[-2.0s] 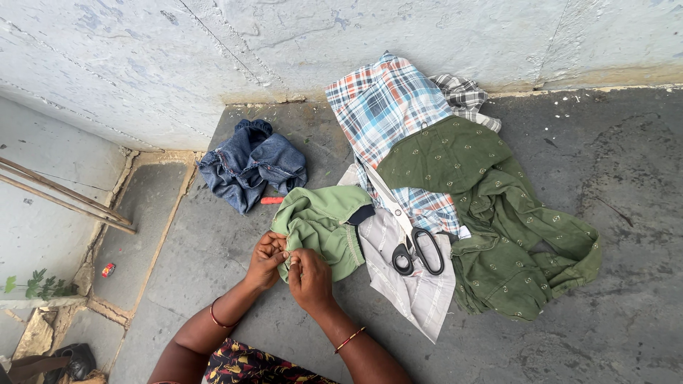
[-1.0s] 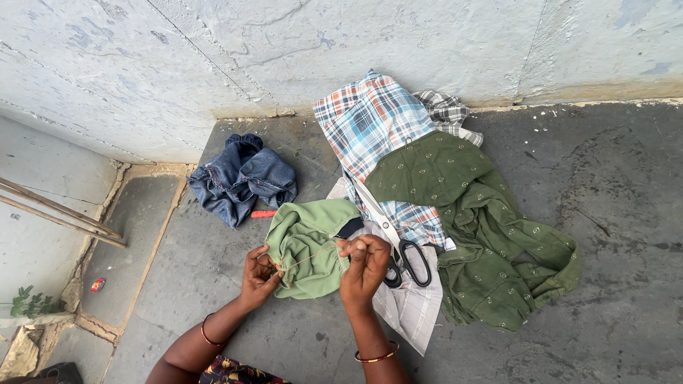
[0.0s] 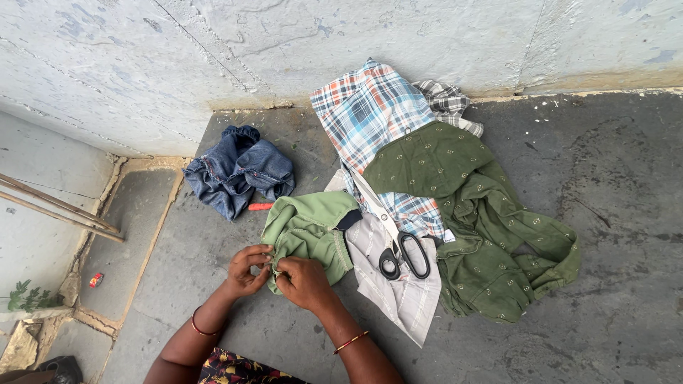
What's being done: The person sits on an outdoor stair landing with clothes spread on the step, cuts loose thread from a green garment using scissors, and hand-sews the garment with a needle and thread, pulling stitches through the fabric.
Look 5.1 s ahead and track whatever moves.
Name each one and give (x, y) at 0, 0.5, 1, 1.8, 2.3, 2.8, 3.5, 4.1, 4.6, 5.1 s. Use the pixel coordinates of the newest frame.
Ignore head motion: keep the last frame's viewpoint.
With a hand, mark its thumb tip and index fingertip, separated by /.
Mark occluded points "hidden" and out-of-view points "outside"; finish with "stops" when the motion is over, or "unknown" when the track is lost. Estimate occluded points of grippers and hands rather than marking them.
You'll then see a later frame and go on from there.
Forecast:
left hand: (274, 262)/(273, 254) (287, 258)/(284, 249) (273, 262)/(275, 258) (285, 264)/(276, 261) (287, 263)/(277, 256) (283, 261)/(277, 259) (278, 260)/(280, 253) (275, 253)/(277, 239) (280, 260)/(282, 242) (286, 261)/(287, 242)
right hand: (279, 274)/(280, 272) (286, 268)/(288, 269) (286, 269)/(293, 269) (286, 270)/(294, 271) (290, 266)/(296, 268) (286, 270)/(292, 269) (286, 270)/(290, 269) (275, 271)/(279, 276) (279, 269)/(282, 264) (283, 267)/(287, 268)

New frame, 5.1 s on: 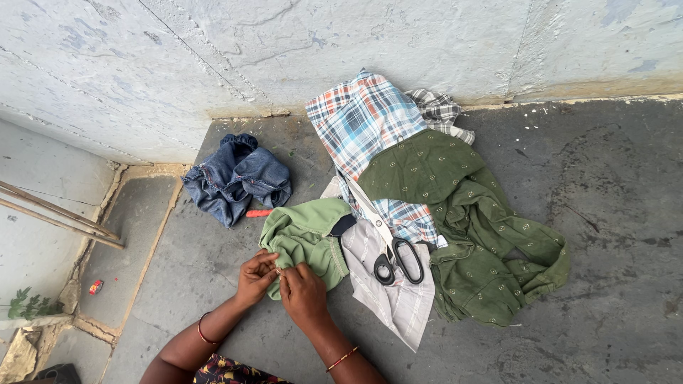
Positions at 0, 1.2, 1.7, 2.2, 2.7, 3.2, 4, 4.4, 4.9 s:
sewing needle with thread: (279, 270) (281, 273) (279, 272) (278, 275) (279, 275) (273, 274) (280, 273) (311, 258) (332, 251)
right hand: (279, 273)/(283, 273) (281, 272)/(287, 272) (280, 269)/(284, 266) (276, 270)/(282, 271) (274, 270)/(283, 273) (271, 283)/(275, 270) (280, 272)/(285, 271) (315, 253)/(315, 254) (333, 253)/(335, 249)

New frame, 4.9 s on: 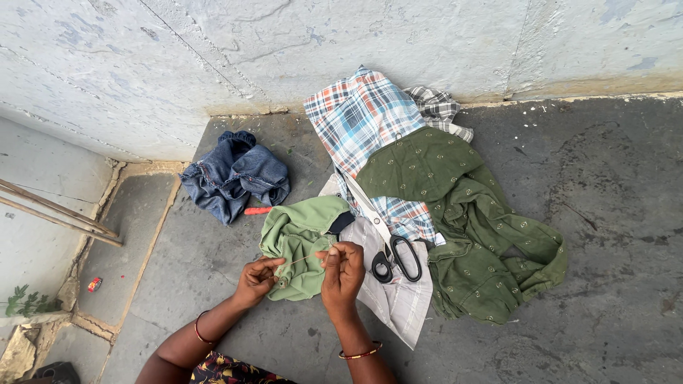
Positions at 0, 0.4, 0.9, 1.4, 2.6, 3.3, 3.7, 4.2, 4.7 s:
sewing needle with thread: (330, 249) (310, 253) (278, 267) (277, 270) (282, 271) (282, 271) (276, 273) (284, 278) (289, 271)
left hand: (280, 276)/(289, 253) (282, 278)/(290, 253) (278, 262)/(278, 251) (277, 266)/(276, 253) (285, 262)/(286, 247) (291, 261)/(295, 244) (286, 262)/(293, 247) (293, 267)/(297, 254) (296, 277)/(292, 248)
right hand: (331, 250)/(333, 246) (311, 257)/(310, 251) (277, 274)/(280, 271) (277, 271)/(283, 274) (280, 267)/(285, 267) (279, 270)/(283, 260) (267, 272)/(270, 262) (275, 269)/(280, 260) (287, 263)/(291, 261)

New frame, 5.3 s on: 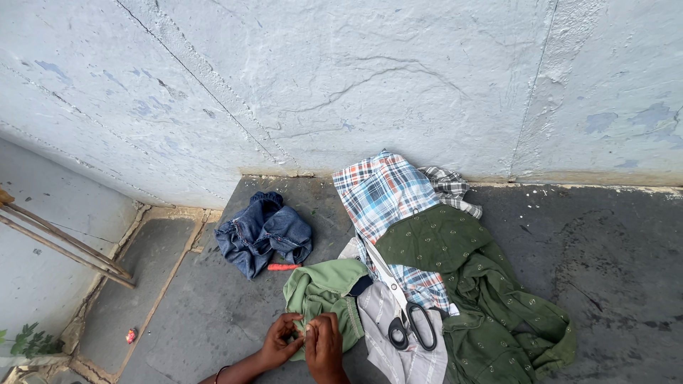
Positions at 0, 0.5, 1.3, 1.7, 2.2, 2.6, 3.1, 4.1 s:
sewing needle with thread: (307, 327) (335, 312) (321, 320) (299, 325) (300, 330) stops
left hand: (312, 335)/(310, 306) (308, 331)/(316, 310) (308, 333)/(314, 308) (304, 319)/(307, 307) stops
right hand: (308, 319)/(311, 315) (336, 308)/(333, 305) (324, 320)/(321, 309) (303, 332)/(301, 324) (300, 332)/(304, 331) (299, 324)/(305, 327) (298, 324)/(303, 322) (290, 328)/(293, 318)

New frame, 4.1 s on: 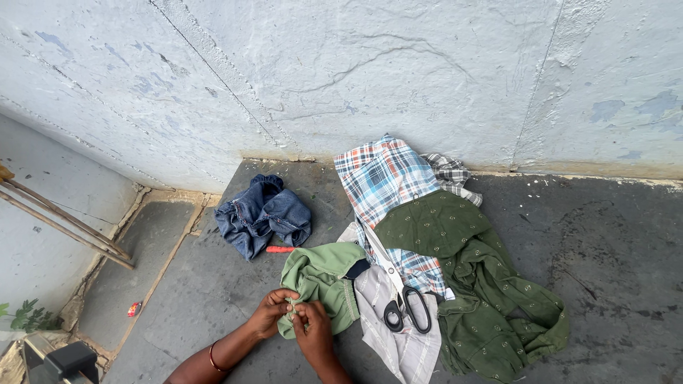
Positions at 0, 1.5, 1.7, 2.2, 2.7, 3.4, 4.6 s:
sewing needle with thread: (293, 310) (330, 298) (338, 299) (308, 308) (295, 315) (304, 308) (298, 311)
left hand: (300, 300)/(307, 289) (308, 315)/(316, 299) (308, 315)/(318, 297) (301, 309)/(311, 288) (294, 293)/(301, 275) (300, 305)/(299, 297) (301, 306)/(298, 304)
right hand: (287, 308)/(291, 298) (331, 293)/(331, 291) (341, 297)/(341, 294) (308, 307)/(311, 299) (291, 315)/(297, 314) (296, 317)/(310, 309) (296, 312)/(301, 311)

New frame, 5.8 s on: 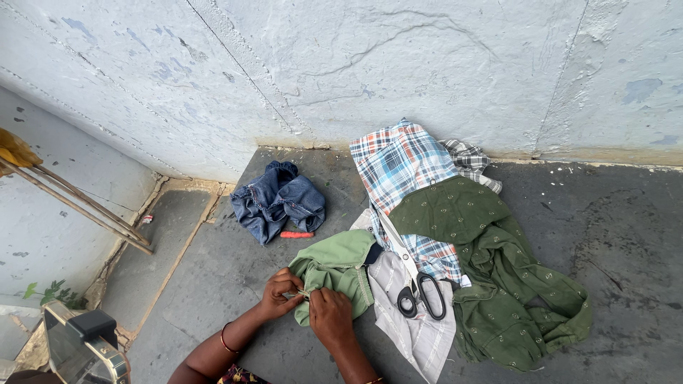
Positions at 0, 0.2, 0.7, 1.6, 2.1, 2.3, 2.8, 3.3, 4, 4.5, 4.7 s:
left hand: (311, 294)/(301, 294) (310, 290)/(307, 279) (308, 292)/(316, 285) (305, 279)/(316, 274) (313, 289)/(318, 276) (315, 291)/(318, 275) (314, 287)/(316, 271) (314, 290)/(316, 274) stops

